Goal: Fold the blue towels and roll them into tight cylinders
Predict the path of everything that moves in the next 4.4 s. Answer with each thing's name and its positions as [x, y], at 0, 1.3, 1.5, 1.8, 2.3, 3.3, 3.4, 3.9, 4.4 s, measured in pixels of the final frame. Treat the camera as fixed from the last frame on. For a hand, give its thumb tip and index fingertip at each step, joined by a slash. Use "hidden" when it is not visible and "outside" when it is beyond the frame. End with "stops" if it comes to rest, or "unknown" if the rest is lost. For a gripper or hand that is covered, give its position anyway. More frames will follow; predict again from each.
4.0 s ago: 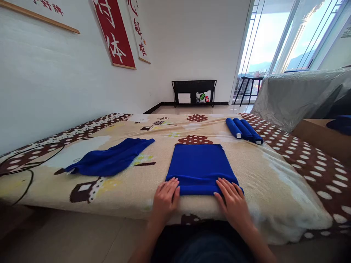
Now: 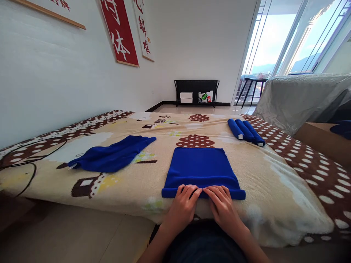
left hand: [193, 198]/[203, 190] [172, 181]/[175, 174] [170, 182]/[173, 177] [167, 192]/[173, 184] [163, 190]/[171, 183] [194, 193]/[203, 182] [202, 190]/[205, 181] [190, 185]/[194, 180] [186, 182]/[186, 175]
right hand: [211, 198]/[202, 189] [228, 184]/[228, 176] [235, 188]/[233, 180] [240, 198]/[234, 187] [239, 194]/[235, 184] [216, 191]/[208, 182] [209, 188]/[205, 179] [222, 184]/[219, 179] [220, 183]/[220, 174]

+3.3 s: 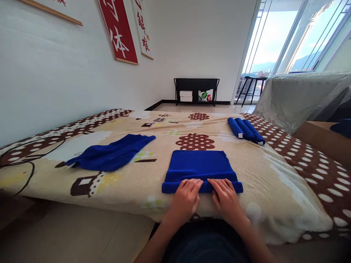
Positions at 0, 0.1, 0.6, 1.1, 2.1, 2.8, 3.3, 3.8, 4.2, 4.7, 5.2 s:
left hand: [194, 191]/[203, 181] [201, 189]/[205, 180] [189, 184]/[193, 179] [185, 180]/[185, 174] [164, 189]/[173, 179] [164, 190]/[171, 183] [203, 186]/[206, 178] [201, 182]/[203, 177] [181, 175]/[183, 175] [198, 179]/[200, 172] [178, 173]/[181, 172]
right hand: [216, 190]/[208, 181] [209, 187]/[205, 178] [221, 183]/[219, 178] [220, 182]/[219, 173] [237, 189]/[232, 179] [242, 191]/[237, 184] [213, 184]/[209, 177] [211, 181]/[209, 176] [225, 177]/[224, 173] [212, 175]/[210, 171] [224, 175]/[222, 172]

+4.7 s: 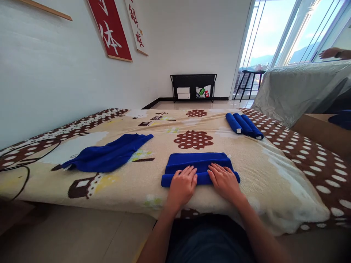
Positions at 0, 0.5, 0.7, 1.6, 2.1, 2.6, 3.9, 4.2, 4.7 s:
left hand: [196, 176]/[198, 169] [176, 172]/[179, 170] [194, 172]/[194, 169] [170, 175]/[170, 171] [163, 183]/[169, 174] [161, 174]/[164, 171] [167, 183]/[178, 169] [166, 182]/[172, 170] [166, 166]/[169, 163]
right hand: [210, 172]/[208, 168] [222, 172]/[220, 168] [209, 172]/[206, 168] [233, 180]/[229, 172] [236, 178]/[232, 168] [232, 170]/[231, 168] [230, 179]/[218, 165] [228, 179]/[222, 164] [227, 164]/[225, 161]

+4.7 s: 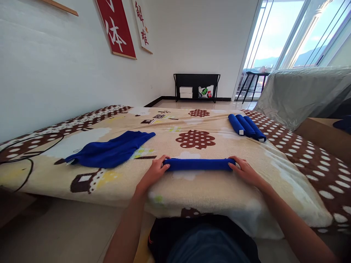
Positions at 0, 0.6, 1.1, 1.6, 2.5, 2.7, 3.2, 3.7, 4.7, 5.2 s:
blue towel: [199, 164] [199, 159] [198, 159] [198, 158] [220, 123] [220, 141] [239, 121] [245, 114] [242, 122] [243, 122]
blue towel: [111, 150] [111, 150] [111, 150] [111, 150] [111, 150] [111, 150] [111, 150] [111, 150] [111, 150] [104, 153]
left hand: [168, 165]/[171, 161] [199, 167]/[201, 155] [181, 164]/[182, 154] [176, 160]/[178, 154] unknown
right hand: [229, 164]/[227, 162] [205, 166]/[200, 154] [219, 163]/[215, 154] [223, 162]/[220, 155] [220, 96]/[222, 94] [218, 108]/[220, 105] [234, 97]/[235, 94] [252, 77]/[258, 82] [249, 131]/[247, 125] [252, 138]/[252, 129]

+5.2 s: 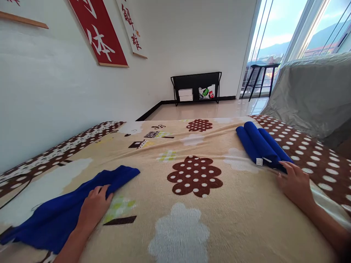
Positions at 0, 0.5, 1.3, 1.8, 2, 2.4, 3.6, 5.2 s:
blue towel: [71, 210] [116, 220] [204, 241] outside outside outside [206, 239] hidden
right hand: [279, 175]/[280, 161] [239, 201]/[229, 195] [213, 210]/[215, 213] [209, 236]/[213, 232] [216, 248]/[219, 242] [228, 247]/[218, 219] [255, 223]/[241, 210] unknown

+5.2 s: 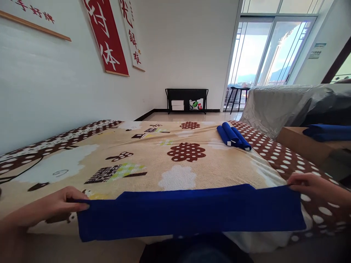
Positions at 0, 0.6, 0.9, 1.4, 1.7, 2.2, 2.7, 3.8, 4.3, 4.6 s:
blue towel: hidden [189, 166] [190, 136] [190, 168] [190, 171] [190, 173] stops

